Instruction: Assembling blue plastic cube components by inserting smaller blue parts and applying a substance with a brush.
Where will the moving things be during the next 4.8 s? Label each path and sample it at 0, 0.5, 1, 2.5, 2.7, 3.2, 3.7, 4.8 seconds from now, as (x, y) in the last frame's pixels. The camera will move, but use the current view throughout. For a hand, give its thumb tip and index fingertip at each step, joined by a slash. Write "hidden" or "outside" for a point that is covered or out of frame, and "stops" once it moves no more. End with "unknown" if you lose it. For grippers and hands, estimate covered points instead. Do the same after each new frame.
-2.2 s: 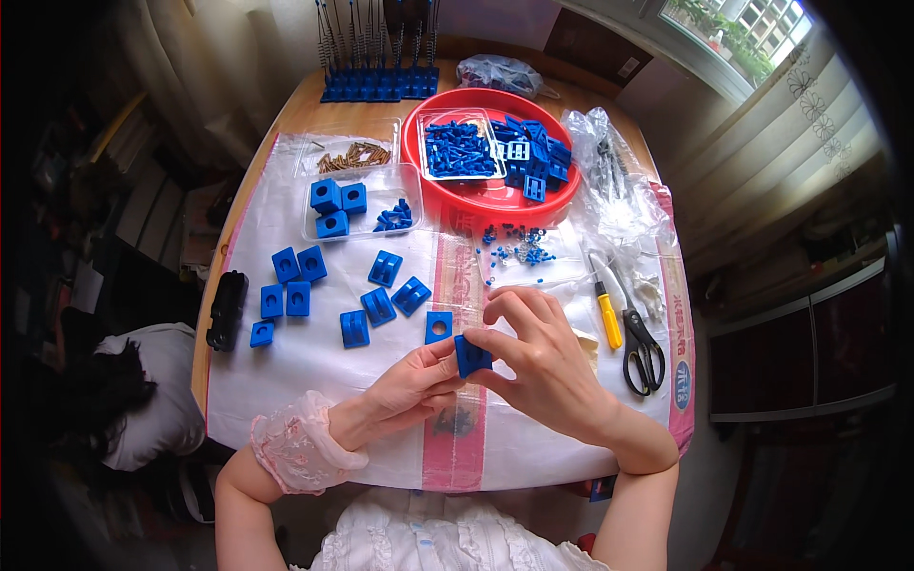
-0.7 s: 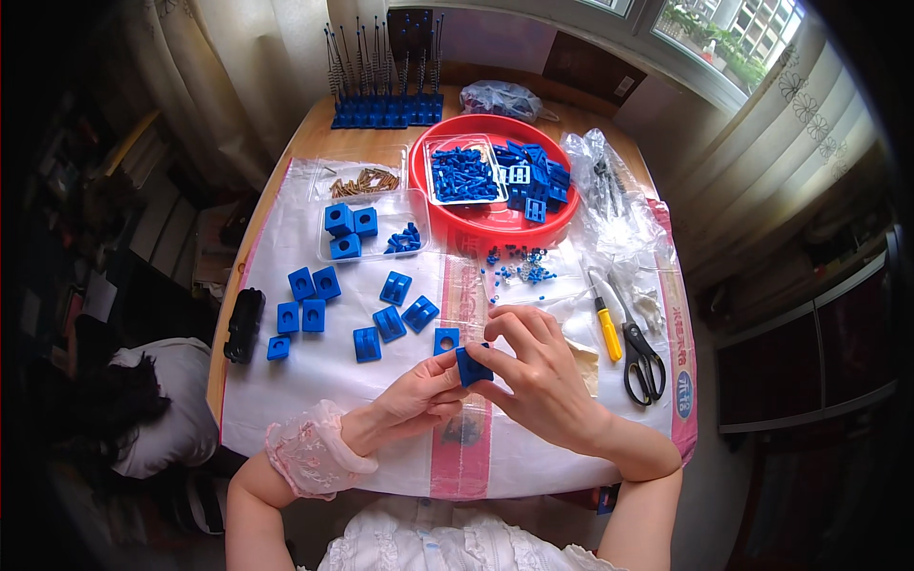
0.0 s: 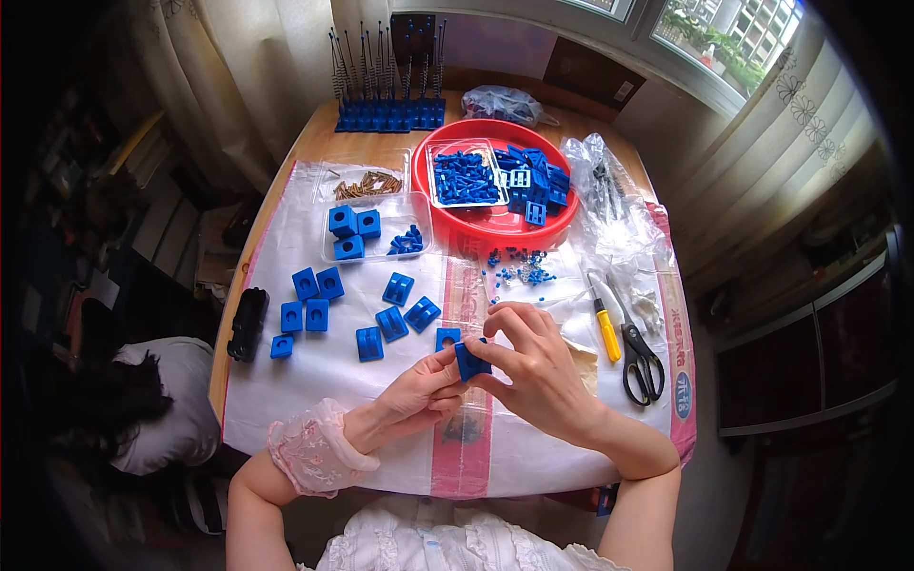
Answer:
blue plastic block with round hole: (473, 360) (472, 357) (468, 358) (467, 348) (472, 351) (488, 366) (488, 377) (486, 379)
left hand: (458, 357)/(479, 349) (457, 357)/(476, 348) (455, 358)/(474, 346) (458, 353)/(479, 339) (461, 352)/(484, 339) (475, 359)/(492, 345) (475, 370)/(489, 363) (473, 370)/(490, 361)
right hand: (486, 377)/(477, 346) (483, 376)/(472, 345) (481, 377)/(469, 342) (525, 325)/(527, 274) (523, 333)/(519, 306) (500, 366)/(492, 360) (500, 376)/(493, 376) (501, 377)/(495, 377)

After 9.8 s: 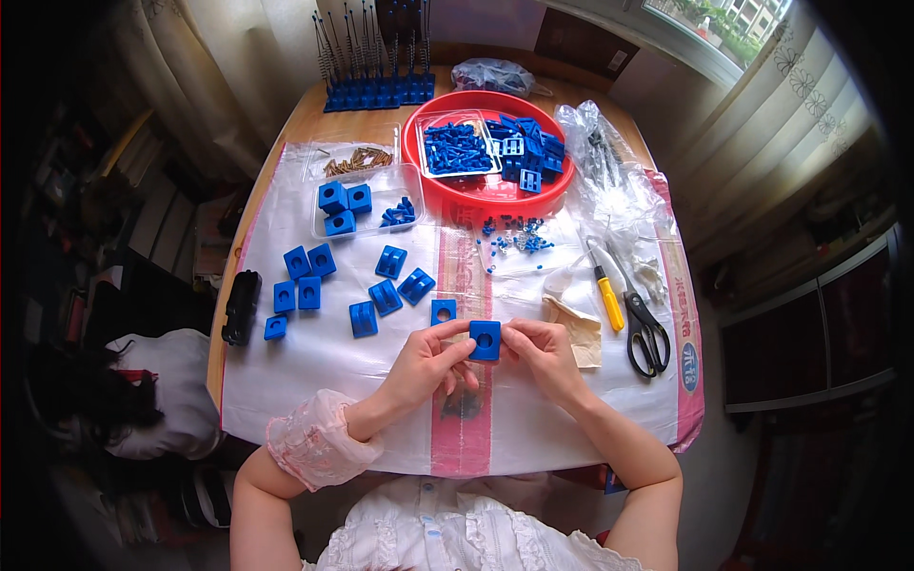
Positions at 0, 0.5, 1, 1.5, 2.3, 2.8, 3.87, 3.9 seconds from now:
left hand: (472, 342)/(483, 324) (478, 351)/(482, 326) (483, 358)/(490, 327) (484, 367)/(491, 328) (474, 341)/(487, 331) (479, 350)/(488, 331) stops

